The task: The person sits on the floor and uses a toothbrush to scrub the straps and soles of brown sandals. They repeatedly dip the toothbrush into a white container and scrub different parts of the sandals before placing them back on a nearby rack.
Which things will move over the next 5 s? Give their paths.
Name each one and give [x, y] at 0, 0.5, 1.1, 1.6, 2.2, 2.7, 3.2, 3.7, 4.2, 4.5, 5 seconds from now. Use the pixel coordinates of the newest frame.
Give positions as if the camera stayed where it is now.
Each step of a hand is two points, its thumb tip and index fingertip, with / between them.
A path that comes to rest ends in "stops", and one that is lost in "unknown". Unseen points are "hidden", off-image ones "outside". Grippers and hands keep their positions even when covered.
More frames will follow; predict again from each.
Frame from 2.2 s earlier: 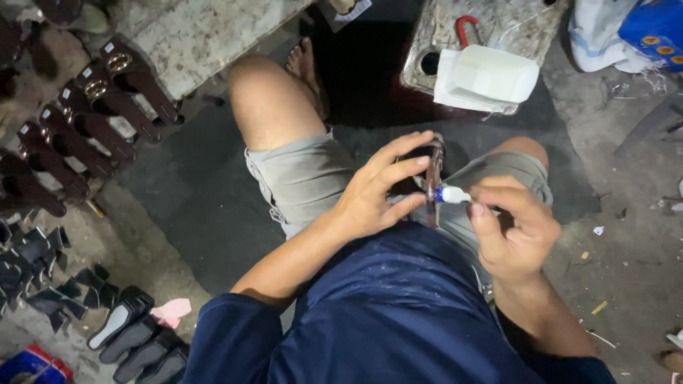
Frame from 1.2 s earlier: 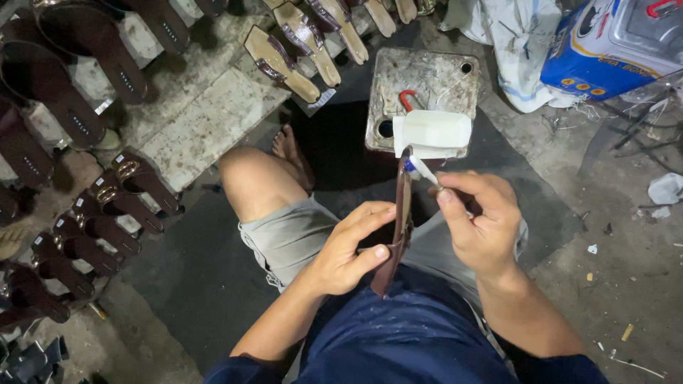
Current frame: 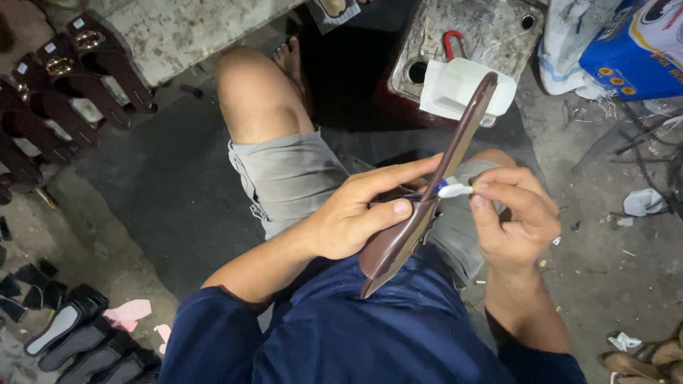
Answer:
white toothbrush with blue bristles: [470, 189] [466, 193] [437, 223] [450, 213] [467, 159] [475, 190] [434, 202] [452, 189] [511, 175] [513, 204] [536, 201]
brown sandal with tan sole: [427, 203] [425, 197] [411, 166] [419, 171] [422, 184] [385, 146] [408, 206] [437, 201] [444, 159] [276, 23] [263, 19]
left hand: [407, 205]/[435, 158] [407, 202]/[431, 151] [393, 168]/[401, 120] [402, 169]/[411, 123] [397, 181]/[420, 144] [374, 157]/[373, 126] [407, 218]/[422, 171] [432, 214]/[457, 151] [425, 159]/[441, 109] [259, 43]/[249, 24] [268, 41]/[230, 6]
right hand: [474, 190]/[484, 185] [470, 191]/[479, 186] [439, 220]/[444, 219] [456, 213]/[461, 207] [472, 169]/[476, 163] [465, 191]/[453, 183] [463, 179]/[434, 170] [464, 145]/[436, 152] [514, 164]/[491, 169] [495, 200]/[508, 213] [512, 198]/[523, 205]

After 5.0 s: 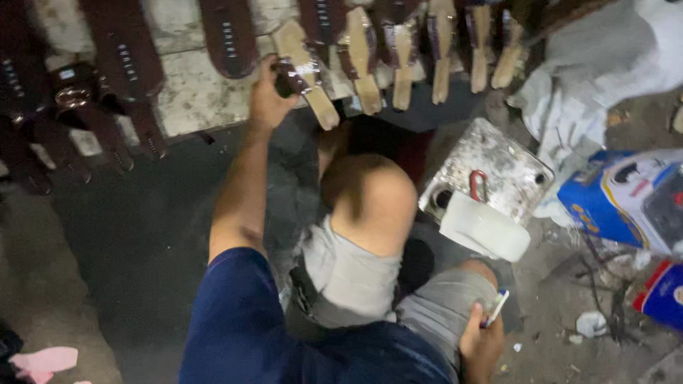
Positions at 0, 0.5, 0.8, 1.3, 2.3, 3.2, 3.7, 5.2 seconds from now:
white toothbrush with blue bristles: [495, 310] [504, 305] [506, 303] [509, 299] [504, 297] [501, 304] [505, 321] [538, 258]
brown sandal with tan sole: [303, 73] [329, 79] [330, 82] [329, 80] [316, 60] [336, 75] stops
brown sandal with tan sole: [141, 117] [141, 117] [141, 117] [141, 117] [141, 117] [141, 117] [195, 168] outside
left hand: [300, 92]/[276, 50] [316, 95]/[298, 52] [318, 94]/[301, 51] [314, 91]/[297, 53] [343, 72]/[277, 54] [219, 106]/[184, 95] [194, 174]/[186, 160] [450, 360]/[438, 298]
right hand: [477, 302]/[483, 309] [481, 291]/[490, 311] [484, 289]/[491, 309] [487, 288]/[492, 306] [483, 292]/[487, 306] [485, 299]/[485, 305] [486, 307]/[488, 316] [545, 273]/[547, 261]

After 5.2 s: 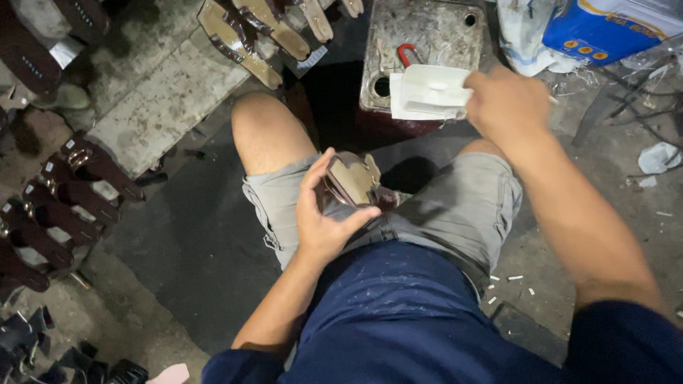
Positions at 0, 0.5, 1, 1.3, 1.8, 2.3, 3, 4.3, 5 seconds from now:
white toothbrush with blue bristles: [461, 92] [426, 197] [422, 215] [417, 207] [422, 214] [423, 203] [431, 208] [402, 209] [438, 93]
brown sandal with tan sole: [354, 181] [383, 162] [374, 172] [376, 180] [377, 198] [380, 206] [377, 226] [352, 196] [357, 198]
left hand: [379, 212]/[329, 161] [396, 206]/[377, 181] [396, 210]/[372, 189] [397, 221]/[375, 190] [404, 245]/[375, 179] [405, 259]/[378, 171] [397, 261]/[384, 166] [318, 161]/[357, 146] [331, 179]/[350, 151]
right hand: [474, 100]/[473, 89] [435, 205]/[432, 194] [427, 215]/[430, 206] [425, 212]/[426, 203] [428, 212]/[430, 205] [431, 203]/[434, 197] [437, 202]/[439, 196] [420, 208]/[412, 202] [453, 97]/[450, 93]

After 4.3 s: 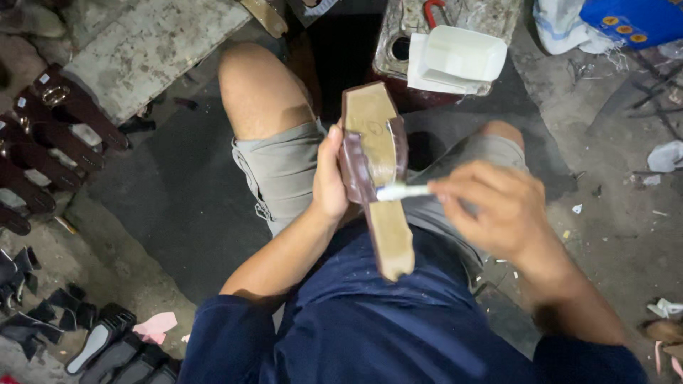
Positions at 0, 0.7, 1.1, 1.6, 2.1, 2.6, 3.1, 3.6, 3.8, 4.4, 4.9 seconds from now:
white toothbrush with blue bristles: [425, 190] [475, 62] [460, 173] [452, 205] [463, 192] [473, 201] [473, 187] [476, 188] [474, 200] [467, 202] [465, 193]
brown sandal with tan sole: [377, 173] [382, 177] [400, 189] [410, 195] [416, 206] [420, 210] [422, 211] [423, 212] [423, 210] [417, 202] [410, 189]
left hand: [336, 127]/[381, 114] [350, 150]/[371, 120] [376, 182]/[383, 121] [392, 197]/[393, 132] [407, 231]/[404, 152] [413, 249]/[412, 164] [413, 248]/[409, 162] [412, 251]/[408, 165] [414, 245]/[405, 162] [400, 208]/[386, 137] [393, 189]/[365, 129]
right hand: [445, 192]/[437, 184] [492, 67]/[489, 63] [466, 174]/[466, 164] [463, 199]/[464, 191] [473, 190]/[477, 181] [485, 196]/[487, 188] [483, 184]/[490, 177] [487, 187]/[493, 178] [484, 195]/[490, 187] [475, 197]/[482, 192] [477, 196]/[477, 187]

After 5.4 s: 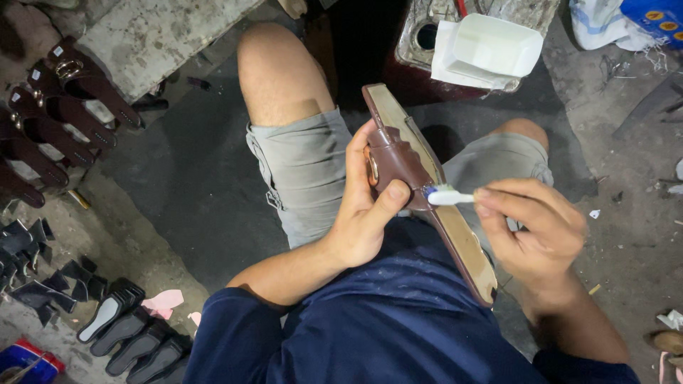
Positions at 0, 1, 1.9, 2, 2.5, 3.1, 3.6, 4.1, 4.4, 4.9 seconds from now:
white toothbrush with blue bristles: [472, 198] [477, 215] [491, 223] [529, 186] [510, 48] [468, 193] [470, 191] [468, 205] [464, 199] [518, 275]
brown sandal with tan sole: [420, 190] [420, 190] [417, 185] [415, 185] [394, 181] [406, 169] [415, 172] [410, 169] [410, 170] [430, 129]
left hand: [402, 188]/[376, 121] [403, 197]/[376, 126] [386, 181]/[378, 120] [375, 165]/[384, 117] [362, 165]/[376, 103] [391, 171]/[363, 99] [406, 178]/[375, 107] [398, 174]/[364, 104] [398, 176]/[366, 101] [408, 153]/[374, 84]
right hand: [478, 196]/[487, 191] [484, 211]/[493, 205] [507, 218]/[513, 208] [531, 182]/[536, 177] [528, 47]/[528, 45] [479, 199]/[478, 185] [479, 190]/[484, 184] [476, 202]/[483, 194] [475, 198]/[482, 191] [476, 223]/[508, 217]

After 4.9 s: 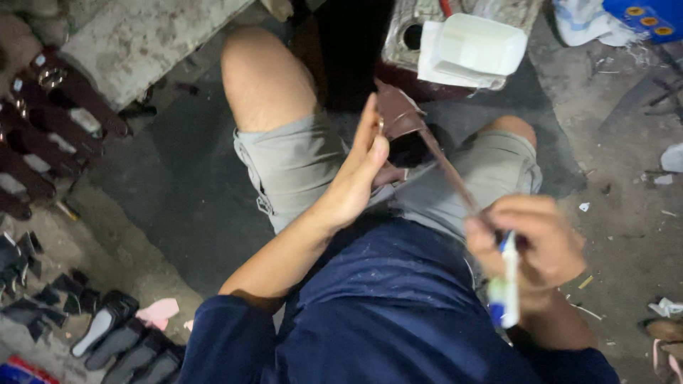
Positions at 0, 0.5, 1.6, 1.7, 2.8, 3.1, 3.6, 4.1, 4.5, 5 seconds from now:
white toothbrush with blue bristles: [509, 272] [542, 79] [435, 177] [435, 179] [454, 199] [460, 175] [464, 172] [498, 108] [484, 136] [495, 133]
brown sandal with tan sole: [418, 130] [423, 118] [406, 166] [407, 166] [415, 161] [423, 177] [427, 180] [429, 189] [421, 202] [423, 207]
left hand: [397, 154]/[361, 87] [424, 171]/[389, 95] [410, 174]/[396, 170] [411, 171]/[398, 170] [414, 187]/[400, 141] [420, 215]/[416, 157] [420, 224]/[418, 149] [410, 211]/[428, 148] [403, 214]/[428, 149] [406, 217]/[433, 149]
right hand: [467, 221]/[498, 215] [551, 97]/[559, 80] [444, 187]/[440, 175] [446, 185]/[441, 174] [462, 200]/[463, 191] [473, 179]/[472, 169] [472, 176]/[478, 167] [505, 119]/[509, 114] [496, 139]/[501, 131] [508, 137]/[511, 135]

